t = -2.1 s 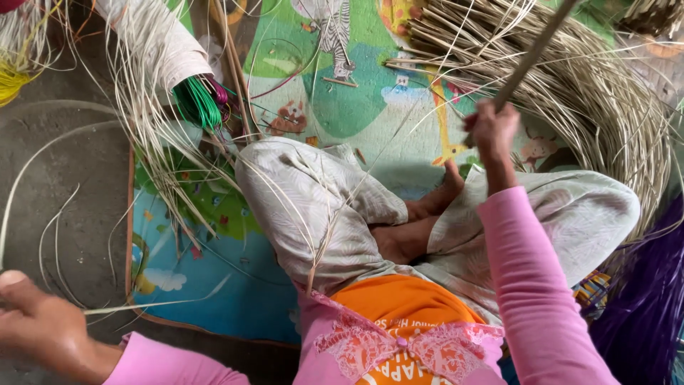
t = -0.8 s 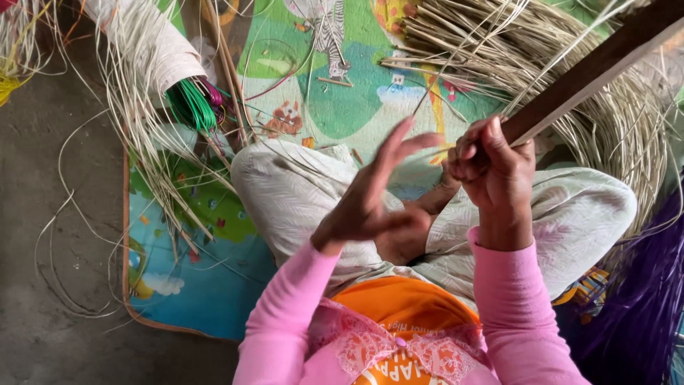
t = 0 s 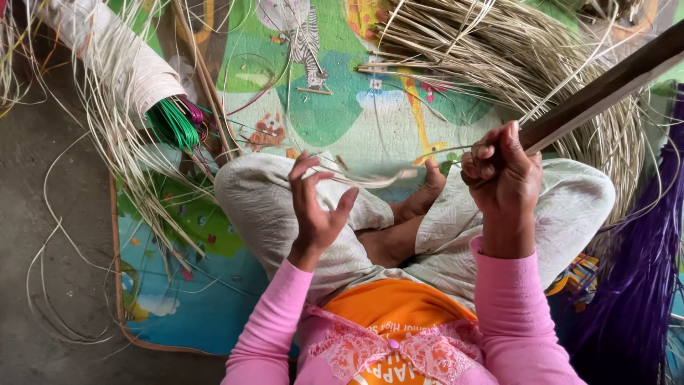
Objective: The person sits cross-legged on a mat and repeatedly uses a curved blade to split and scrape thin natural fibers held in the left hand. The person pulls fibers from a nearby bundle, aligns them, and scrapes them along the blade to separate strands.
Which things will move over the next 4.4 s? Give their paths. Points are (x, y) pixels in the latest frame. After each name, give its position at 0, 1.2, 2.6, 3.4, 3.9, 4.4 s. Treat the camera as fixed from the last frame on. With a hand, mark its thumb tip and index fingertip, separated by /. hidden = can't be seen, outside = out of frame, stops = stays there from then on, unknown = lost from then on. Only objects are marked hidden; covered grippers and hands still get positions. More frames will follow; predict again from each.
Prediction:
long dark wooden scraping blade: (593, 94) (619, 81) (357, 105) (327, 125) (419, 60) (332, 122)
few thin pale fiber strands: (390, 178) (436, 149) (369, 191) (358, 200) (383, 182) (358, 202)
left hand: (358, 188)/(330, 177) (377, 178)/(372, 189) (367, 196)/(364, 203) (362, 198)/(353, 207) (365, 214)/(352, 229) (359, 204)/(351, 213)
right hand: (513, 125)/(491, 135) (553, 98)/(551, 105) (369, 156)/(383, 172) (351, 182)/(361, 188) (410, 124)/(418, 138) (353, 181)/(364, 189)

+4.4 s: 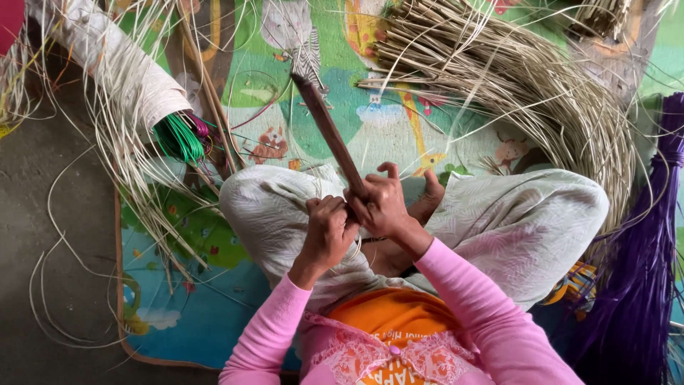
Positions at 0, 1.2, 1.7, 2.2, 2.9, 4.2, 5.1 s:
long dark wooden scraping blade: (329, 137) (325, 143) (364, 99) (478, 70) (399, 107) (474, 121) (417, 99)
few thin pale fiber strands: (355, 214) (356, 216) (360, 210) (367, 163) (388, 193) (387, 186) (380, 191)
left hand: (356, 215)/(349, 225) (351, 227)/(341, 239) (348, 239)/(335, 256) (277, 206)/(266, 192) (394, 200)/(384, 206) (384, 187)/(386, 186) (375, 194)/(373, 199)
right hand: (350, 194)/(361, 201) (349, 212)/(347, 214) (375, 155)/(382, 166) (441, 119)/(439, 133) (394, 169)/(400, 185) (390, 174)/(394, 180) (385, 171)/(380, 184)

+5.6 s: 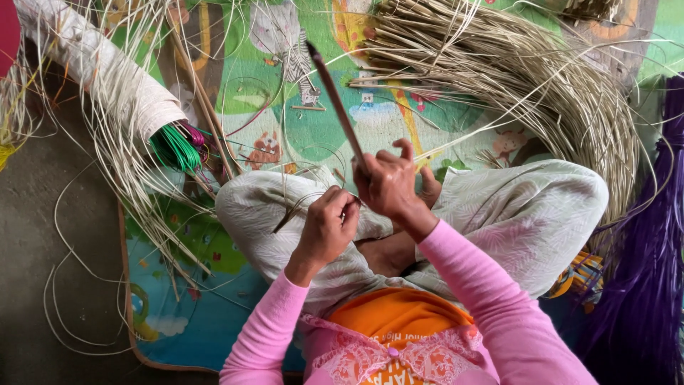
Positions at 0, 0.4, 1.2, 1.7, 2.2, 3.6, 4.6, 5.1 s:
long dark wooden scraping blade: (338, 110) (463, 49) (324, 113) (421, 56) (353, 109) (417, 73) (347, 114) (478, 55)
few thin pale fiber strands: (360, 197) (386, 183) (348, 201) (370, 199) (355, 198) (316, 107) (364, 192) (379, 180)
left hand: (352, 205)/(352, 211) (338, 238)/(335, 245) (347, 203)/(343, 213) (338, 250)/(336, 260) (352, 205)/(348, 212) (300, 129)/(300, 111) (365, 197)/(360, 206) (325, 229)/(321, 243)
right hand: (359, 164)/(367, 176) (448, 91)/(454, 105) (344, 181)/(356, 188) (409, 112)/(412, 123) (357, 188)/(362, 200) (405, 133)/(412, 147) (372, 170)/(377, 175) (448, 98)/(456, 110)

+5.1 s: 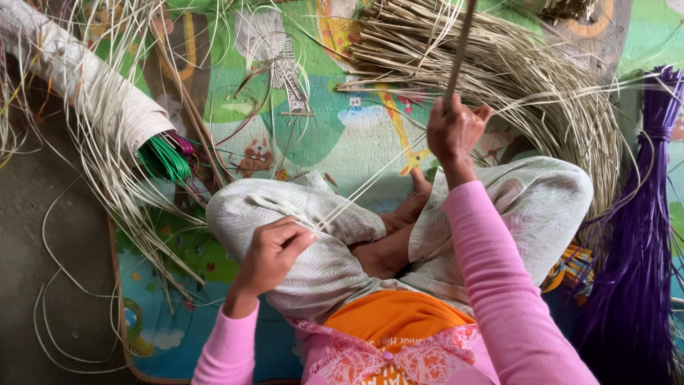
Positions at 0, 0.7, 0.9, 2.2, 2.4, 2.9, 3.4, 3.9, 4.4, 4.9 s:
long dark wooden scraping blade: (461, 56) (324, 102) (394, 62) (346, 80) (396, 61) (428, 54) (327, 88) (434, 57) (347, 94) (381, 67)
few thin pale fiber strands: (369, 182) (345, 203) (349, 195) (354, 176) (368, 170) (363, 162) (344, 186) (353, 174) (355, 179) (370, 178)
left hand: (316, 233)/(312, 247) (338, 215)/(332, 227) (313, 238)/(309, 252) (351, 179)/(350, 187) (350, 190)/(349, 200) (320, 195)/(316, 204) (339, 191)/(337, 200) (272, 224)/(274, 232) (351, 179)/(357, 182) (359, 194)/(358, 202)
right hand: (433, 98)/(442, 111) (343, 167)/(351, 175) (384, 125)/(393, 134) (357, 140)/(361, 152) (387, 110)/(396, 120) (403, 108)/(408, 115) (342, 151)/(352, 160) (416, 102)/(426, 108) (360, 150)/(365, 156) (384, 124)/(388, 133)

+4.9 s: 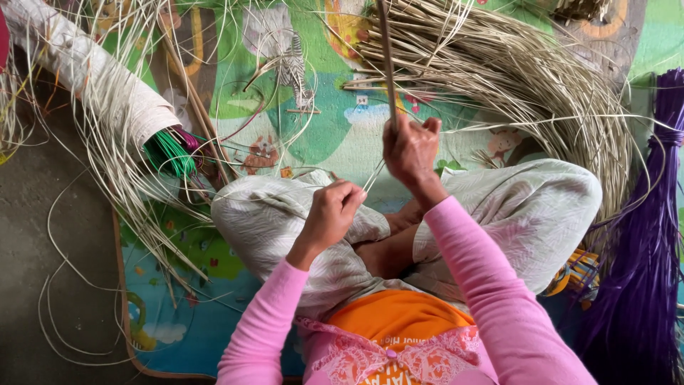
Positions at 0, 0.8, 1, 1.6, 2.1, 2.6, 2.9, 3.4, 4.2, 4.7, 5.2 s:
long dark wooden scraping blade: (388, 64) (503, 40) (532, 37) (403, 102) (594, 44) (339, 84) (514, 45) (387, 83) (548, 36) (349, 77) (472, 38)
few thin pale fiber strands: (374, 176) (379, 190) (375, 192) (341, 211) (360, 189) (353, 191) (182, 199) (312, 153) (310, 111) (360, 125) (395, 116)
left hand: (363, 192)/(362, 200) (296, 267)/(297, 278) (269, 247)/(276, 251) (331, 222)/(335, 229) (289, 241)/(289, 253) (340, 204)/(339, 211) (173, 223)/(176, 222) (322, 154)/(324, 137) (322, 138)/(317, 142) (357, 136)/(349, 138) (338, 135)/(344, 127)
right hand: (389, 122)/(394, 132) (492, 59)/(489, 73) (505, 59)/(493, 70) (377, 157)/(376, 152) (560, 37)/(551, 42) (363, 157)/(370, 166) (490, 90)/(487, 102) (413, 135)/(420, 129) (549, 87)/(574, 70) (386, 133)/(403, 141) (458, 101)/(468, 115)

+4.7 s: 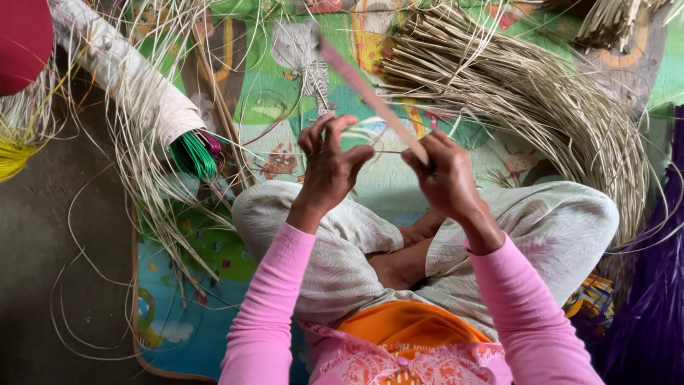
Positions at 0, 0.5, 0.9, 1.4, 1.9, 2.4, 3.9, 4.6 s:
long dark wooden scraping blade: (372, 98) (492, 70) (526, 78) (515, 63) (444, 96) (352, 86) (331, 109) (435, 73)
few thin pale fiber strands: (379, 144) (413, 137) (411, 149) (409, 147) (387, 162) (380, 188) (357, 204) (379, 191)
left hand: (376, 154)/(368, 156) (356, 152)/(362, 145) (368, 162)/(363, 159) (367, 172)/(369, 174) (368, 173)/(364, 180) (374, 179)/(368, 187) (352, 195)/(344, 200) (352, 217)/(339, 230)
right hand: (403, 153)/(419, 162) (476, 128)/(485, 141) (482, 125)/(484, 146) (483, 91)/(490, 106) (408, 131)/(398, 138) (370, 157)/(378, 169) (350, 178)/(365, 188) (420, 112)/(419, 127)

